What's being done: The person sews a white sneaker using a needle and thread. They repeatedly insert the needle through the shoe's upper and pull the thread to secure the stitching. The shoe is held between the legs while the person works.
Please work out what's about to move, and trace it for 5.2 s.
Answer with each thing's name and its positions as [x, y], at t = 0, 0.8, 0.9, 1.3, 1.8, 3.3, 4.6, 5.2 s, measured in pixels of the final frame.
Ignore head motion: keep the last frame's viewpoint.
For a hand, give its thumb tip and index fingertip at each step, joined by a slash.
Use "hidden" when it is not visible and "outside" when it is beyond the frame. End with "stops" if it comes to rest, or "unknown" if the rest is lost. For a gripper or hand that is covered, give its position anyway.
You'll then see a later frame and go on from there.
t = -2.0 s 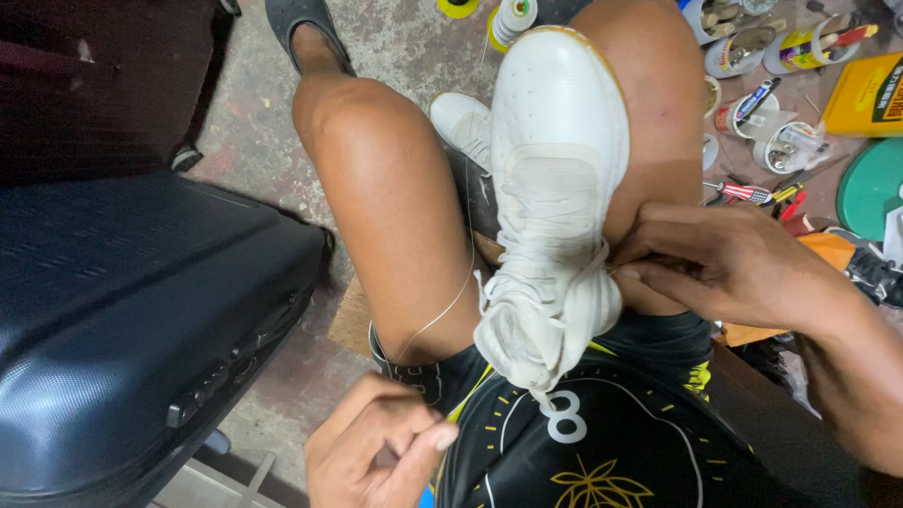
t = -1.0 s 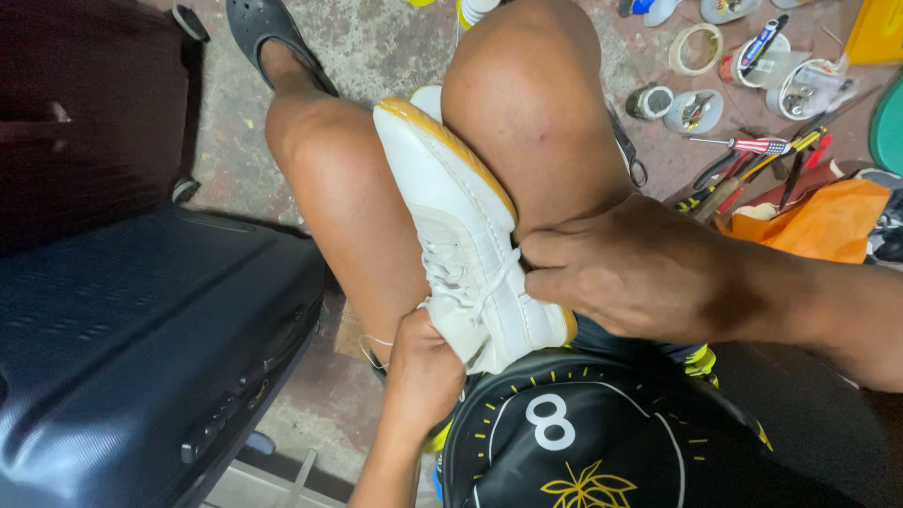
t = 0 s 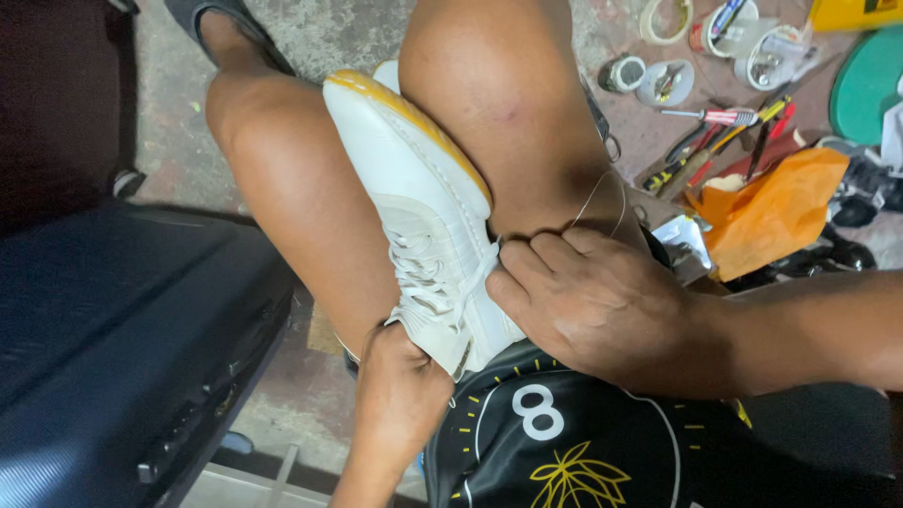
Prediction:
white sneaker with gum sole: [427, 229] [435, 232] [432, 235] [428, 217] [428, 217] [411, 215] [433, 213] [437, 225]
hooked sewing needle: hidden [532, 272] [543, 267] [547, 295] hidden hidden hidden [634, 293]
white sewing thread: [590, 198] [564, 228] [562, 228] [555, 236] [614, 198] [532, 209] [534, 177] [542, 221]
left hand: [457, 327]/[457, 330] [441, 351]/[445, 347] [421, 373]/[420, 349] [503, 344]/[497, 326] [466, 337]/[465, 304] [595, 365]/[472, 231] [603, 379]/[453, 247] [428, 370]/[392, 337]
right hand: [538, 319]/[527, 289] [564, 285]/[597, 246] [569, 283]/[605, 247] [564, 325]/[597, 283] [556, 323]/[547, 283] [624, 170]/[631, 146] [613, 305]/[576, 266] [630, 301]/[600, 240]

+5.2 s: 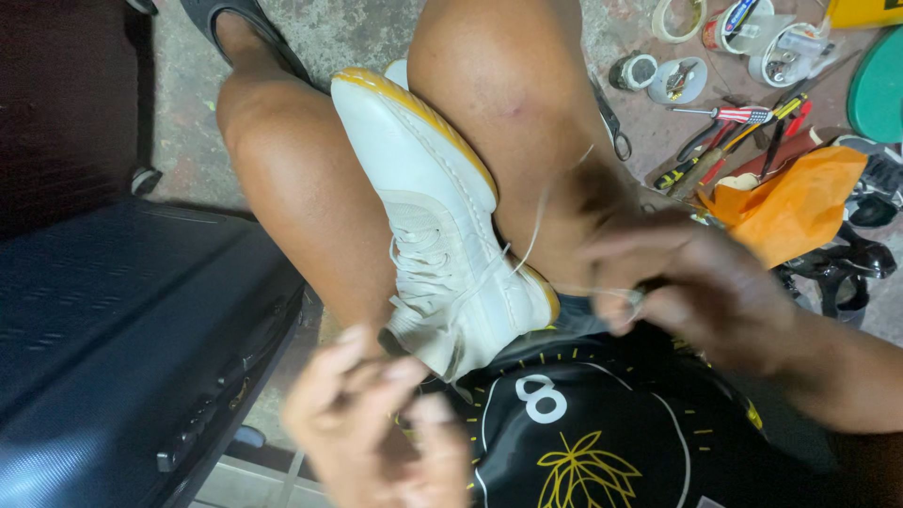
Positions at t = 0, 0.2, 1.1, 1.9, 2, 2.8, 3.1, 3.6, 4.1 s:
hooked sewing needle: [632, 298] [688, 266] [542, 280] [505, 289] [507, 287] [678, 176] [662, 184] [631, 201] [593, 221]
white sewing thread: [538, 226] [569, 269] [529, 167] [527, 175] [523, 174] [582, 244] [600, 163] [544, 268] [576, 175]
left hand: [428, 377]/[390, 345] [388, 387]/[359, 337] [358, 384]/[359, 382] [254, 388]/[267, 358] [259, 399]/[249, 372] [415, 371]/[410, 358] [337, 389]/[353, 387] [407, 373]/[389, 371] [376, 393]/[383, 393]
right hand: [629, 305]/[596, 245] [689, 295]/[651, 203] [501, 342]/[498, 225] [530, 272]/[502, 256] [529, 277]/[518, 266] [678, 217]/[667, 182] [545, 318]/[527, 262] [565, 276]/[584, 261] [566, 259]/[580, 272]

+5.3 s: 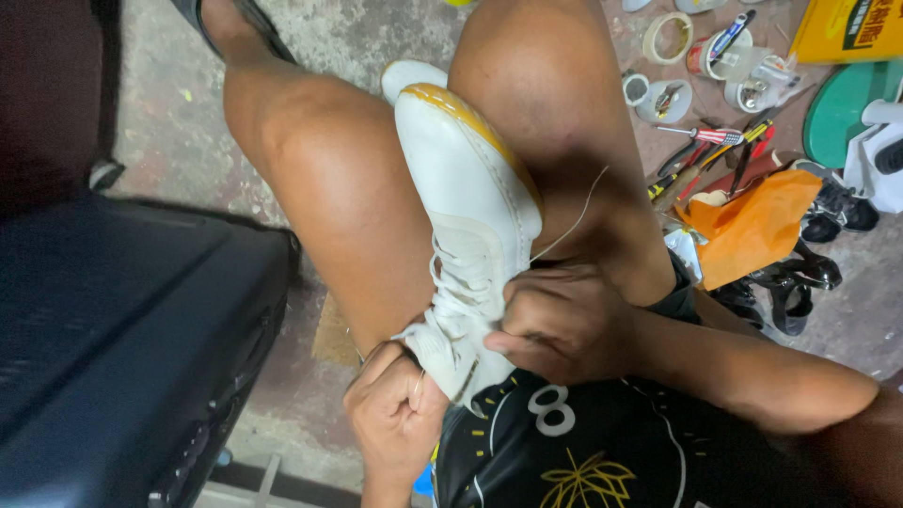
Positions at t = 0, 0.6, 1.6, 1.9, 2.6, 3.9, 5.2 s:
white sneaker with gum sole: [470, 240] [488, 242] [479, 235] [476, 234] [472, 234] [471, 229] [487, 238]
hooked sewing needle: hidden [724, 179] [555, 295] [549, 293] [548, 292] hidden [557, 295]
white sewing thread: [571, 226] [619, 262] [637, 228] [637, 228] [637, 228] [637, 228] [654, 211]
left hand: [444, 359]/[419, 389] [460, 400]/[429, 363] [524, 318]/[500, 288] [524, 322]/[500, 289] [527, 324]/[507, 290] [516, 356]/[503, 325] [441, 387]/[441, 369]
right hand: [492, 335]/[525, 330] [672, 218]/[673, 236] [604, 318]/[570, 286] [597, 316]/[566, 285] [591, 320]/[565, 286] [567, 312]/[552, 296] [585, 309]/[584, 292]

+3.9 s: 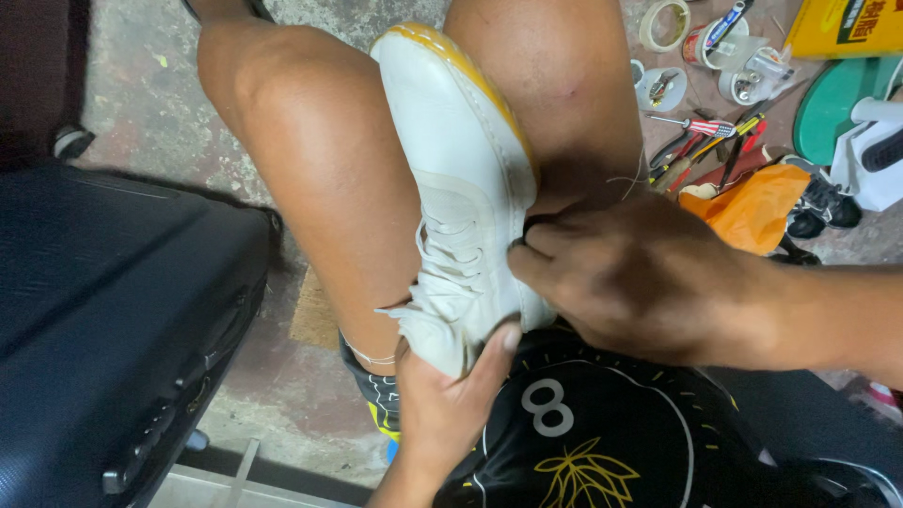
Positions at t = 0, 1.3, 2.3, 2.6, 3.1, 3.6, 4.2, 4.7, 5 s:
white sneaker with gum sole: [459, 200] [475, 210] [469, 212] [469, 204] [466, 200] [452, 220] [467, 191] stops
hooked sewing needle: hidden [547, 271] hidden hidden hidden [568, 265] [574, 289] hidden hidden
white sewing thread: [628, 181] [653, 180] [670, 153] [661, 171] [640, 185] [561, 275] [603, 250] [670, 202] [645, 207]
left hand: [503, 337]/[490, 305] [424, 368]/[424, 350] [493, 313]/[495, 305] [492, 306]/[487, 305] [495, 317]/[485, 322] [461, 349]/[454, 346] [559, 325]/[549, 305] [515, 331]/[513, 283] [593, 325]/[573, 234]
right hand: [558, 290]/[543, 273] [577, 288]/[576, 269] [599, 293]/[582, 275] [596, 299]/[576, 276] [566, 286]/[583, 280] [594, 283]/[639, 247] [592, 309]/[635, 268] [602, 307]/[590, 284] [605, 337]/[590, 308]

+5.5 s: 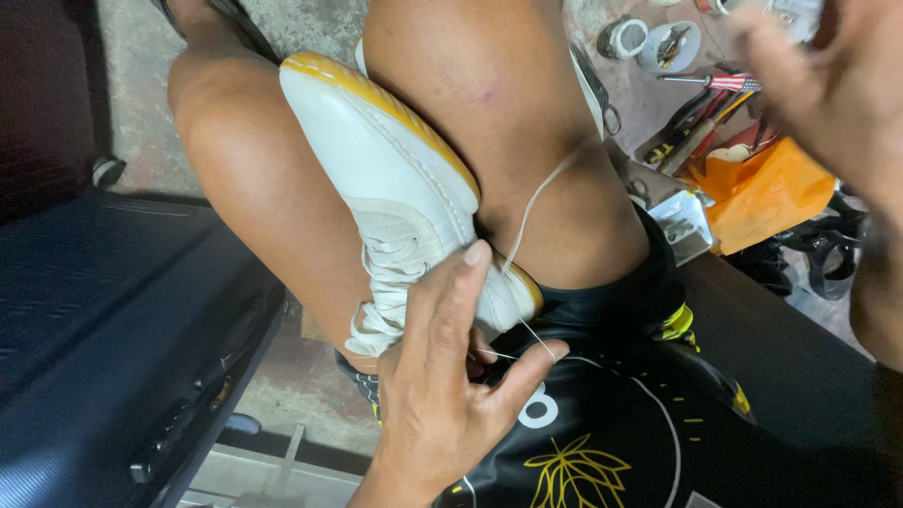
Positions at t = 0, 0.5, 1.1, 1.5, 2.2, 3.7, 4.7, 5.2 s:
white sneaker with gum sole: [398, 205] [396, 211] [433, 217] [422, 215] [434, 213] [422, 229] [420, 220] [420, 220]
hooked sewing needle: hidden [538, 321] [616, 287] [535, 286] [533, 277] [523, 284] hidden hidden
white sewing thread: [526, 219] [524, 220] [540, 220] [543, 206] [546, 196] [553, 201] [580, 165] [530, 267]
left hand: [560, 349]/[469, 246] [556, 346]/[467, 246] [403, 384]/[364, 344] [364, 393]/[341, 409] [351, 386]/[347, 376] [409, 374]/[389, 384] [411, 359]/[391, 386] [364, 389]/[371, 382]
right hand: [694, 106]/[690, 62] [582, 312]/[528, 255] [606, 327]/[558, 234] [486, 332]/[481, 228] [487, 323]/[489, 216] [484, 330]/[479, 233] [533, 319]/[511, 222] [547, 277]/[572, 267]

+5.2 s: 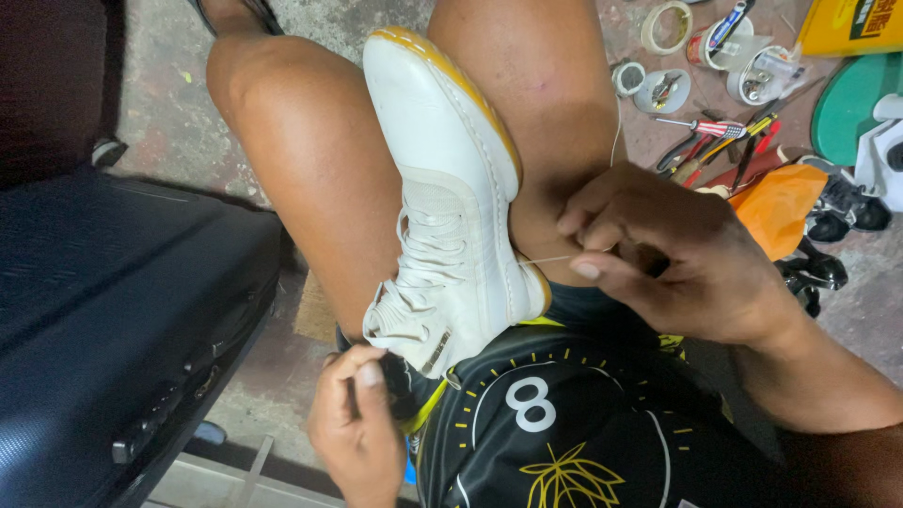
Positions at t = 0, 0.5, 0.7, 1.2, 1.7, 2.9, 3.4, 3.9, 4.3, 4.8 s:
white sneaker with gum sole: [451, 205] [451, 205] [450, 209] [453, 213] [457, 209] [455, 204] [453, 199] [453, 191] [445, 180] [450, 174]
hooked sewing needle: hidden [505, 299] [538, 270] [633, 190] [745, 95] [535, 257] [528, 253] [526, 249] [516, 238] hidden
white sewing thread: [547, 260] [543, 179] [551, 190] [570, 176] [589, 214] [611, 193] stops
left hand: [367, 374]/[374, 368] [410, 358]/[394, 367] [419, 353]/[400, 385] [401, 355]/[386, 375] [310, 371]/[281, 352] [502, 295]/[481, 259] [502, 292]/[476, 256] [501, 290]/[483, 255] [502, 281]/[484, 250] [502, 277]/[490, 247]
right hand: [570, 265]/[594, 258] [461, 305]/[492, 300] [455, 304]/[493, 298] [520, 245]/[538, 262] [695, 120]/[692, 142] [579, 282]/[550, 246] [577, 281]/[547, 245] [571, 277]/[543, 240] [574, 285]/[536, 233] [538, 277]/[537, 261]

